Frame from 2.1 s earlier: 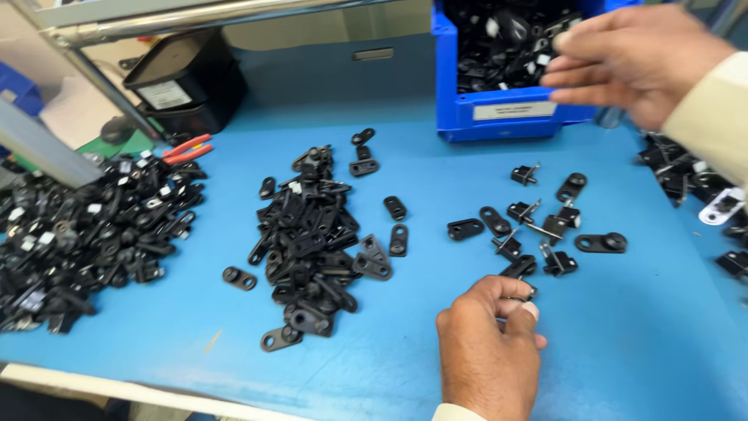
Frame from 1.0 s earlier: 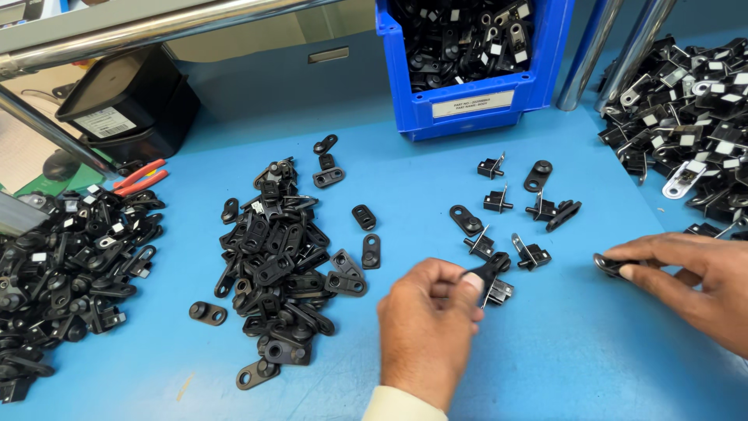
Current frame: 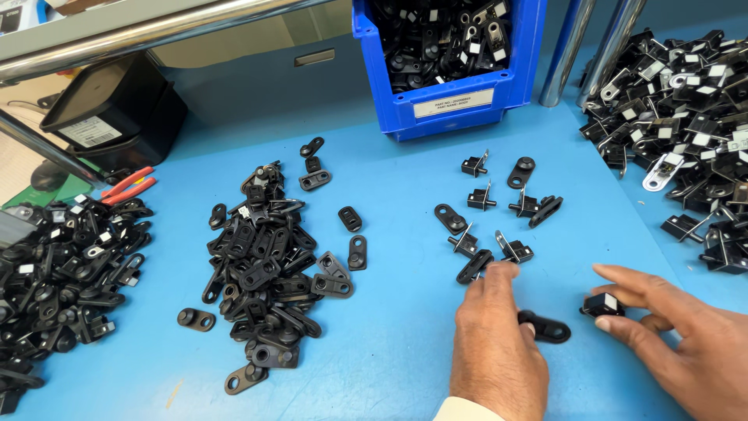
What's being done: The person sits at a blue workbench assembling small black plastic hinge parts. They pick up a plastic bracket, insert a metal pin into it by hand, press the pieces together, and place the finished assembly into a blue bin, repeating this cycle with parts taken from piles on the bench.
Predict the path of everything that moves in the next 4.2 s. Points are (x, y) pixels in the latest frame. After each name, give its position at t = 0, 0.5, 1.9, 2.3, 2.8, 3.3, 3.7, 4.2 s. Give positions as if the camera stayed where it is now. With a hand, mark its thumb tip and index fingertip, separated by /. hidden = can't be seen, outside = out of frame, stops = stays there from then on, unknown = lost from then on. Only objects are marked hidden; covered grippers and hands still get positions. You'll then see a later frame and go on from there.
black oval plastic bracket: (543, 327) (545, 318) (574, 306) (575, 304) (575, 301) (582, 306) (567, 290) (565, 287)
metal plate with black pin: (602, 306) (597, 308) (598, 309) (594, 300) (588, 290) (589, 294) (586, 289) (580, 279)
left hand: (523, 327)/(517, 283) (526, 319)/(511, 298) (572, 314)/(558, 314) (574, 311)/(567, 301) (589, 310)/(550, 278) (547, 299)/(527, 275) (562, 302)/(526, 265) (579, 305)/(546, 265)
right hand: (604, 325)/(603, 283) (594, 326)/(591, 295) (592, 327)/(578, 293) (592, 309)/(585, 282) (594, 285)/(581, 281) (586, 295)/(574, 287) (581, 293)/(573, 282) (576, 275)/(565, 272)

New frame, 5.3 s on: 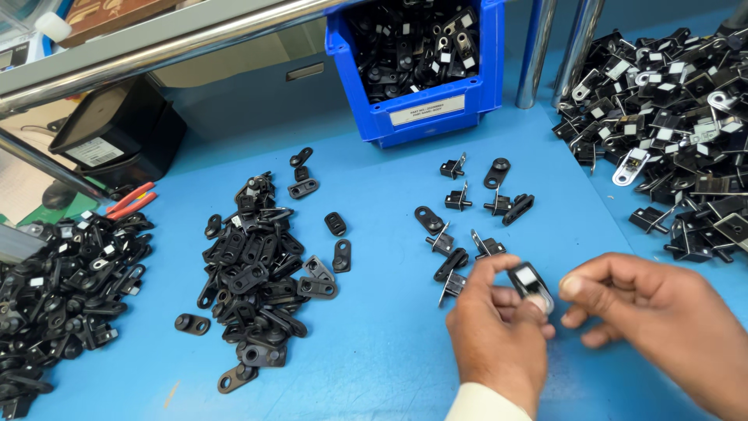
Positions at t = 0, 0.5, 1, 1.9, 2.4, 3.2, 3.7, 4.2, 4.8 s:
black oval plastic bracket: (526, 281) (532, 267) (528, 265) (540, 279) (536, 273) (529, 266) (558, 272) (557, 291) (514, 291)
metal plate with black pin: (532, 284) (537, 279) (540, 272) (546, 280) (539, 276) (532, 271) (564, 273) (558, 285) (513, 284)
left hand: (538, 303)/(523, 265) (542, 299)/(527, 269) (538, 293)/(518, 262) (566, 276)/(540, 268) (554, 265)/(535, 262) (545, 255)/(526, 266) (552, 277)/(546, 276) (531, 268)/(538, 283) (499, 301)/(488, 279)
right hand: (573, 290)/(563, 287) (564, 294)/(567, 283) (573, 280)/(562, 287) (578, 272)/(573, 279) (581, 276)/(582, 265) (590, 282)/(577, 297) (596, 269)/(578, 282) (575, 265)/(569, 276) (546, 267)/(539, 280)

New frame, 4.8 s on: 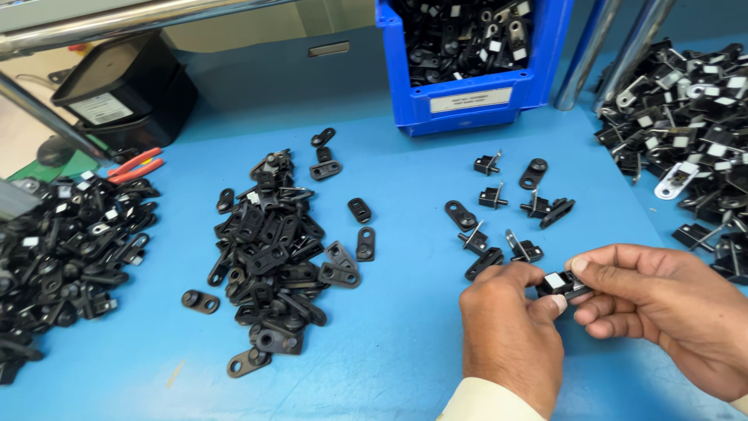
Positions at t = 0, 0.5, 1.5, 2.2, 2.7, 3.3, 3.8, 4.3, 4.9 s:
black oval plastic bracket: (561, 290) (542, 282) hidden hidden hidden hidden hidden hidden hidden
black oval plastic bracket: (460, 215) (460, 215) (460, 215) (450, 242) (564, 341) (563, 321) (558, 328) (582, 322) (578, 319)
metal plate with black pin: (524, 249) (524, 249) (521, 253) (594, 301) (611, 281) (605, 279) (597, 278) (600, 312) (599, 319)
left hand: (556, 299)/(543, 276) (539, 285)/(523, 280) (431, 256)/(434, 236) (444, 228)/(442, 225) (554, 322)/(542, 315) (550, 312)/(528, 302) (548, 323)/(541, 319) (570, 303)/(567, 315) (574, 306)/(572, 313)
right hand: (591, 268)/(579, 281) (571, 281)/(561, 268) (518, 260)/(512, 238) (589, 308)/(579, 285) (616, 294)/(615, 270) (603, 293)/(605, 262) (592, 291)/(599, 258) (607, 329)/(610, 304) (600, 333)/(594, 306)

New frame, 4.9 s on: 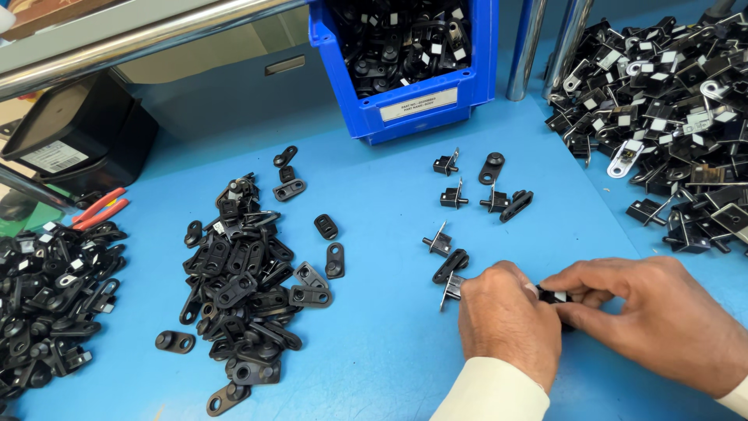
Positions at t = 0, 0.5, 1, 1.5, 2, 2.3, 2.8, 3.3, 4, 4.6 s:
black oval plastic bracket: (546, 298) (544, 283) (546, 282) (540, 287) (534, 294) (528, 292) (537, 284) (539, 289) (542, 280) (582, 286)
metal plate with black pin: (559, 297) (556, 280) (551, 279) (544, 286) (539, 293) (530, 292) (543, 285) (545, 291) (543, 283) (590, 285)
left hand: (529, 289)/(529, 296) (549, 299)/(539, 280) (548, 313)/(526, 278) (548, 303)/(525, 269) (545, 311)/(528, 276) (536, 307)/(523, 277) (545, 302)/(519, 273) (548, 312)/(522, 281) (560, 287)/(522, 277) (572, 282)/(560, 278)
right hand: (561, 310)/(554, 284) (573, 284)/(565, 275) (568, 278)/(564, 272) (563, 282)/(566, 298) (562, 286)/(560, 302) (560, 317)/(547, 292) (570, 297)/(561, 306) (572, 298)/(563, 314) (581, 299)/(571, 295) (625, 270)/(610, 286)

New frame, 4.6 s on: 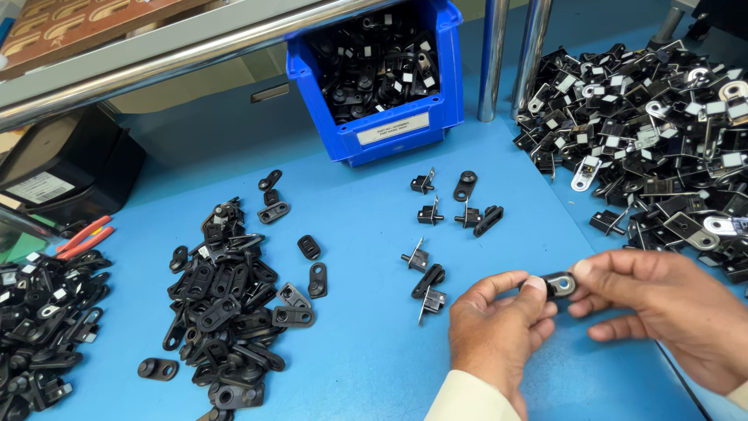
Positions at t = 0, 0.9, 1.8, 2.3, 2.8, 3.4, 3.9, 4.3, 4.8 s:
black oval plastic bracket: (549, 287) (542, 273) (524, 283) (473, 289) hidden hidden hidden hidden hidden
metal plate with black pin: (557, 285) (552, 273) (527, 279) (479, 284) hidden hidden hidden hidden hidden
metal plate with black pin: (429, 214) (429, 214) (429, 214) (429, 214) (429, 214) (436, 228) (556, 284) (551, 288) (574, 290)
black oval plastic bracket: (487, 220) (487, 220) (487, 220) (487, 220) (487, 220) (487, 220) (487, 220) (484, 218) (517, 290)
left hand: (537, 282)/(528, 280) (533, 269)/(521, 268) (494, 267)/(506, 282) (464, 295)/(465, 293) (386, 305)/(391, 302) (376, 259)/(379, 255) (429, 223)/(435, 210) (477, 204)/(468, 194) (499, 281)/(490, 262)
right hand: (589, 270)/(578, 286) (572, 278)/(566, 283) (555, 270)/(547, 271) (492, 272)/(498, 270) (446, 186)/(438, 177) (430, 242)/(411, 215) (552, 301)/(559, 263) (542, 303)/(546, 264) (570, 307)/(575, 269)

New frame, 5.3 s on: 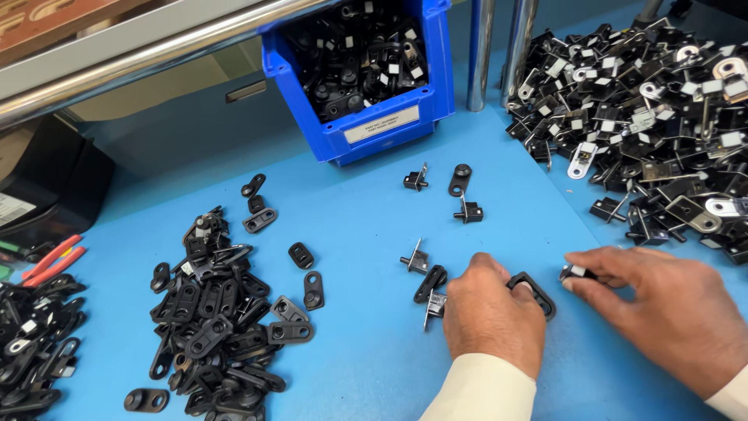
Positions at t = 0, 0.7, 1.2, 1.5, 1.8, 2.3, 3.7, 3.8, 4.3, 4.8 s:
metal plate with black pin: (576, 272) (566, 286) (558, 295) (558, 280) (552, 283) (547, 288) (549, 288) (549, 289) (540, 283) (526, 275)
black oval plastic bracket: (533, 295) (555, 306) (556, 311) (551, 284) (545, 284) (544, 288) (543, 287) (543, 288) (534, 282) (523, 274)
left hand: (523, 290)/(506, 287) (531, 294)/(530, 306) (535, 293)/(534, 294) (547, 304)/(537, 298) (558, 305)/(537, 280) (550, 314)/(531, 288) (547, 310)/(528, 274) (549, 311)/(532, 271) (549, 303)/(528, 276) (541, 292)/(512, 253)
right hand: (572, 280)/(576, 249) (577, 303)/(572, 278) (567, 310)/(559, 281) (561, 292)/(557, 271) (570, 281)/(560, 277) (564, 283)/(559, 278) (570, 292)/(569, 295) (572, 298)/(571, 291) (570, 293)/(558, 305) (567, 299)/(561, 298)

